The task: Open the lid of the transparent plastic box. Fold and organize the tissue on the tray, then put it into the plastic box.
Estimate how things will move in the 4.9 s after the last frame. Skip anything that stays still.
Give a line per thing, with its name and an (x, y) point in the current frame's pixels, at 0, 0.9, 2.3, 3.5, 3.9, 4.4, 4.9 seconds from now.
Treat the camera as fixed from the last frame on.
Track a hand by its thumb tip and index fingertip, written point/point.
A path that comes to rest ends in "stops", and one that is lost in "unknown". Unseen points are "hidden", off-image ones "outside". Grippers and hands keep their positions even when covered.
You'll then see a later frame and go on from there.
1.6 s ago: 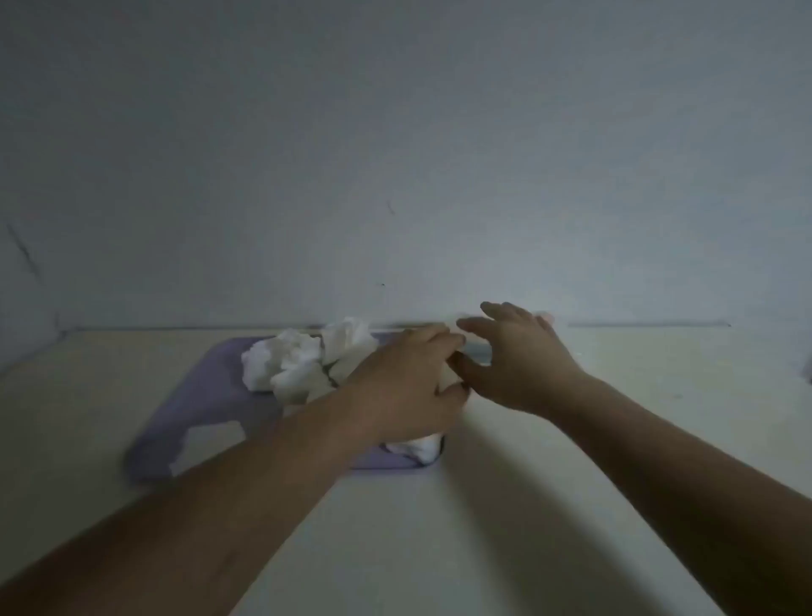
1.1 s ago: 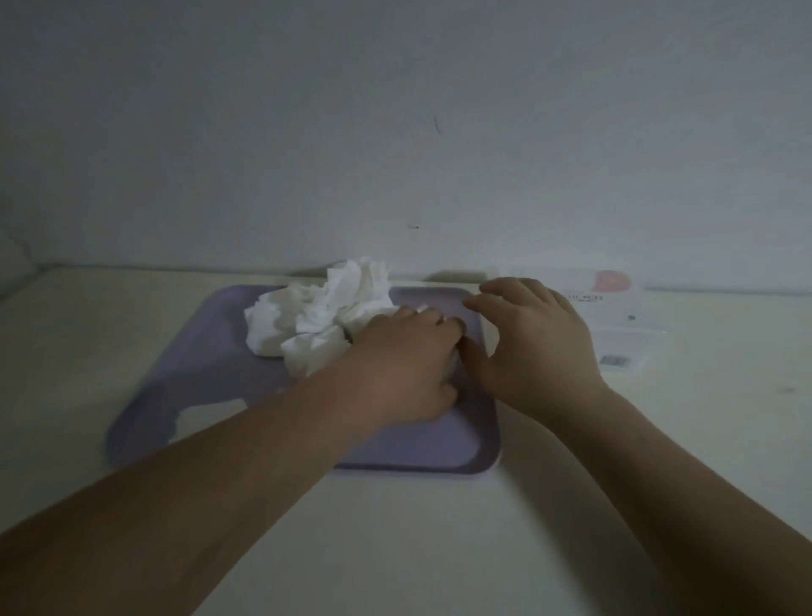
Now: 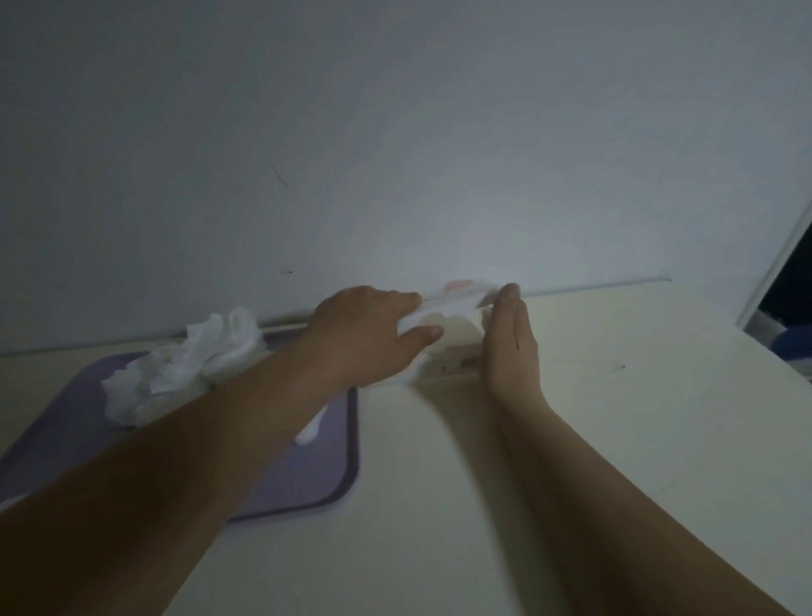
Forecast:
transparent plastic box lid: (447, 296) (414, 313) stops
thick stack of white tissues: (308, 427) (272, 408) (268, 422) (272, 404) (303, 352) (420, 355) (400, 362)
left hand: (439, 327)/(418, 305) (282, 451)/(283, 379) (258, 414)/(266, 389) (280, 432)/(290, 402) (300, 365)/(301, 333) (402, 365)/(393, 348) (398, 392)/(389, 383)
right hand: (516, 289)/(491, 288) (356, 389)/(349, 363) (330, 419)/(300, 385) (306, 413)/(309, 349) (320, 362)/(314, 362) (424, 349)/(465, 367) (400, 367)/(419, 354)

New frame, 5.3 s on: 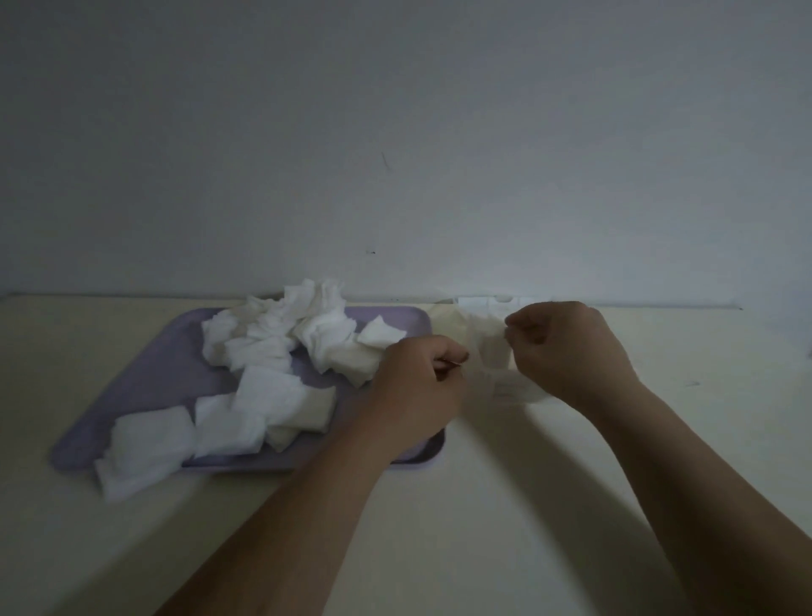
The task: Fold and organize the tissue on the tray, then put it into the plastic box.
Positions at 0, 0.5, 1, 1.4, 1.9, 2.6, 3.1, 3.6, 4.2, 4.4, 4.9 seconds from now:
gathered stack of white tissues: (369, 347) (395, 359) (375, 384) (389, 366) (392, 373) (382, 391) (379, 382) (377, 386) (366, 397) (363, 378) (382, 391)
left hand: (458, 369)/(472, 358) (391, 365)/(387, 357) (375, 371)/(382, 331) (348, 379)/(359, 328) (380, 370)/(385, 368) (367, 394)/(383, 392) (364, 364)/(369, 388) (364, 377)/(368, 398) (357, 373)/(353, 391) (347, 362)/(355, 379) (366, 377)/(387, 372)
right hand: (516, 331)/(504, 323) (440, 359)/(421, 339) (404, 392)/(383, 368) (417, 371)/(409, 356) (428, 364)/(410, 353) (427, 390)/(415, 342) (405, 377)/(402, 368) (407, 380)/(400, 340) (399, 389)/(397, 383) (410, 388)/(412, 388) (402, 388)/(403, 370)

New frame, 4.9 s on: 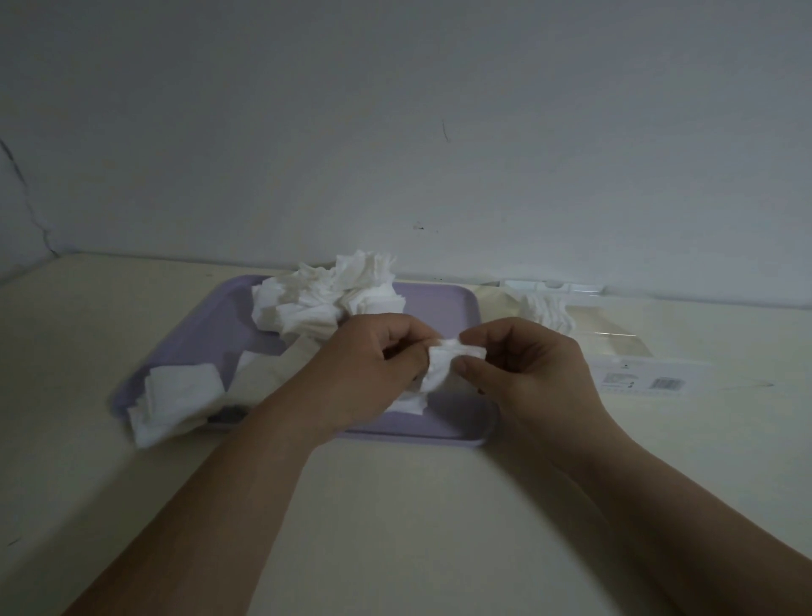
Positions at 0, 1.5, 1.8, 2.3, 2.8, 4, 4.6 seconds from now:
left hand: (422, 350)/(445, 347) (419, 337)/(439, 338) (425, 343)/(448, 344) (425, 335)/(448, 338) (430, 338)/(454, 347) (404, 344)/(421, 326) (418, 395)/(399, 369)
right hand: (459, 364)/(464, 345) (461, 365)/(460, 360) (465, 362)/(463, 347) (464, 353)/(464, 337) (464, 362)/(450, 348) (464, 352)/(463, 354) (476, 364)/(463, 351)

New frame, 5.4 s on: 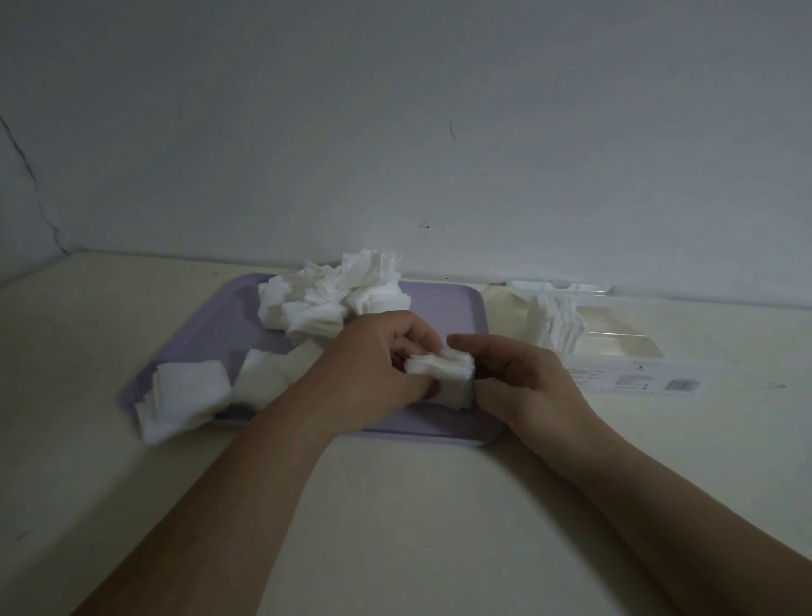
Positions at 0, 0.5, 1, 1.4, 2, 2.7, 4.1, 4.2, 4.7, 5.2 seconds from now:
gathered stack of white tissues: (445, 377) (451, 369) (463, 357) (466, 358) (457, 358) (457, 361) (466, 359) (475, 354) (444, 377) (444, 372)
small white tissue stack: (258, 378) (258, 378) (258, 378) (258, 378) (258, 378) (258, 378) (398, 357) (417, 366) (436, 384) hidden
left hand: (433, 385)/(440, 351) (441, 381)/(446, 367) (406, 361)/(382, 357) (416, 336)/(413, 308) (446, 361)/(444, 354) (410, 342)/(416, 327) (395, 353)/(396, 332) (412, 367)/(413, 327) (429, 388)/(425, 348) (437, 390)/(427, 348)
right hand: (465, 394)/(449, 345) (469, 381)/(445, 336) (471, 369)/(471, 327) (471, 365)/(482, 327) (468, 363)/(467, 336) (467, 357)/(465, 337) (474, 365)/(477, 329) (468, 366)/(477, 332) (464, 378)/(461, 343) (460, 391)/(451, 338)

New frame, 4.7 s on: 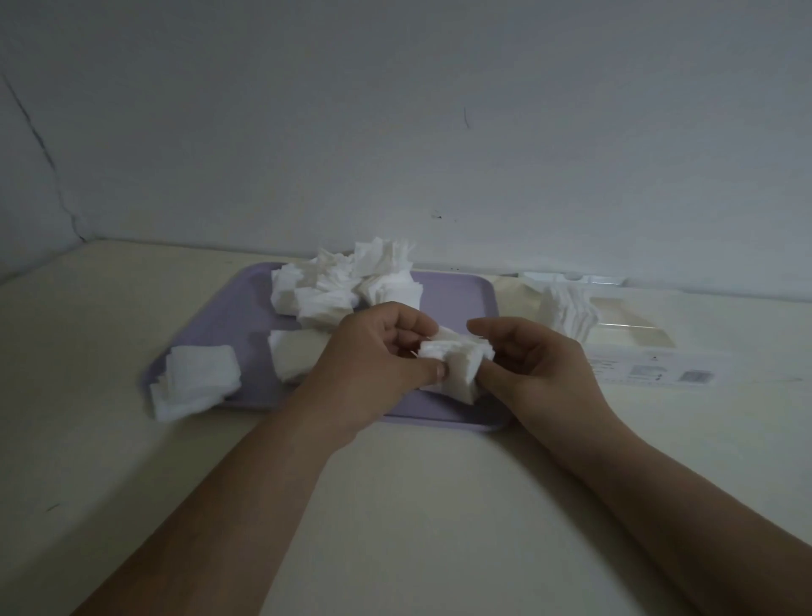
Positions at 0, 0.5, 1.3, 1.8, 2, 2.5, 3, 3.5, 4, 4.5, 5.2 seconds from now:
gathered stack of white tissues: (455, 363) (456, 359) (473, 346) (469, 349) (470, 348) (459, 366) (451, 360) (460, 356) (469, 346) (462, 350) (457, 356)
left hand: (441, 374)/(438, 335) (449, 376)/(439, 335) (413, 347)/(408, 344) (416, 377)/(422, 367) (404, 338)/(391, 359) (445, 369)/(456, 333) (444, 370)/(432, 338) (392, 392)/(396, 350) (429, 367)/(436, 328) (438, 383)/(444, 330) (447, 382)/(430, 318)
right hand: (476, 365)/(473, 331) (471, 377)/(463, 326) (481, 357)/(483, 319) (478, 359)/(481, 320) (479, 356)/(483, 317) (478, 378)/(474, 332) (457, 382)/(458, 334) (468, 369)/(470, 321) (465, 367)/(471, 326) (468, 370)/(478, 328) (457, 382)/(464, 329)

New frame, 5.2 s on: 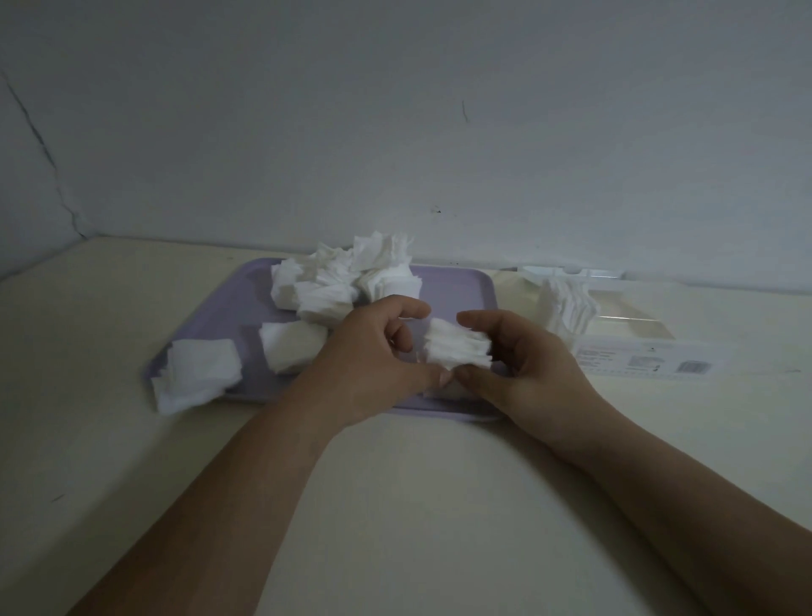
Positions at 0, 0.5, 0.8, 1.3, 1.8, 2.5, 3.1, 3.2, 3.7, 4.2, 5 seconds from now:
gathered stack of white tissues: (457, 348) (458, 350) (463, 333) (593, 254) (626, 299) (592, 301) (594, 310) stops
flat white tissue stack: (197, 372) (197, 372) (197, 372) (197, 372) (197, 372) (197, 372) (309, 354) (327, 351) (409, 338) (421, 334) (441, 324)
loose heap of white tissues: (345, 276) (345, 276) (345, 276) (345, 276) (345, 276) (345, 276) (345, 276) (345, 276) (358, 269) (369, 267) (369, 267)
left hand: (447, 374)/(430, 310) (448, 377)/(454, 339) (470, 349)/(458, 328) (568, 262)/(565, 236) (579, 315)/(579, 290) (569, 302)/(548, 281) (285, 353)/(282, 341) (240, 379)/(243, 359) (381, 366)/(406, 320) (390, 354)/(403, 305) (394, 336)/(387, 303)
right hand: (457, 374)/(464, 321) (473, 392)/(474, 293) (477, 360)/(485, 279) (599, 266)/(584, 252) (620, 293)/(654, 287) (610, 305)/(599, 282) (414, 415)/(400, 363) (390, 419)/(384, 368) (416, 366)/(413, 322) (438, 330)/(425, 313) (443, 300)/(424, 300)

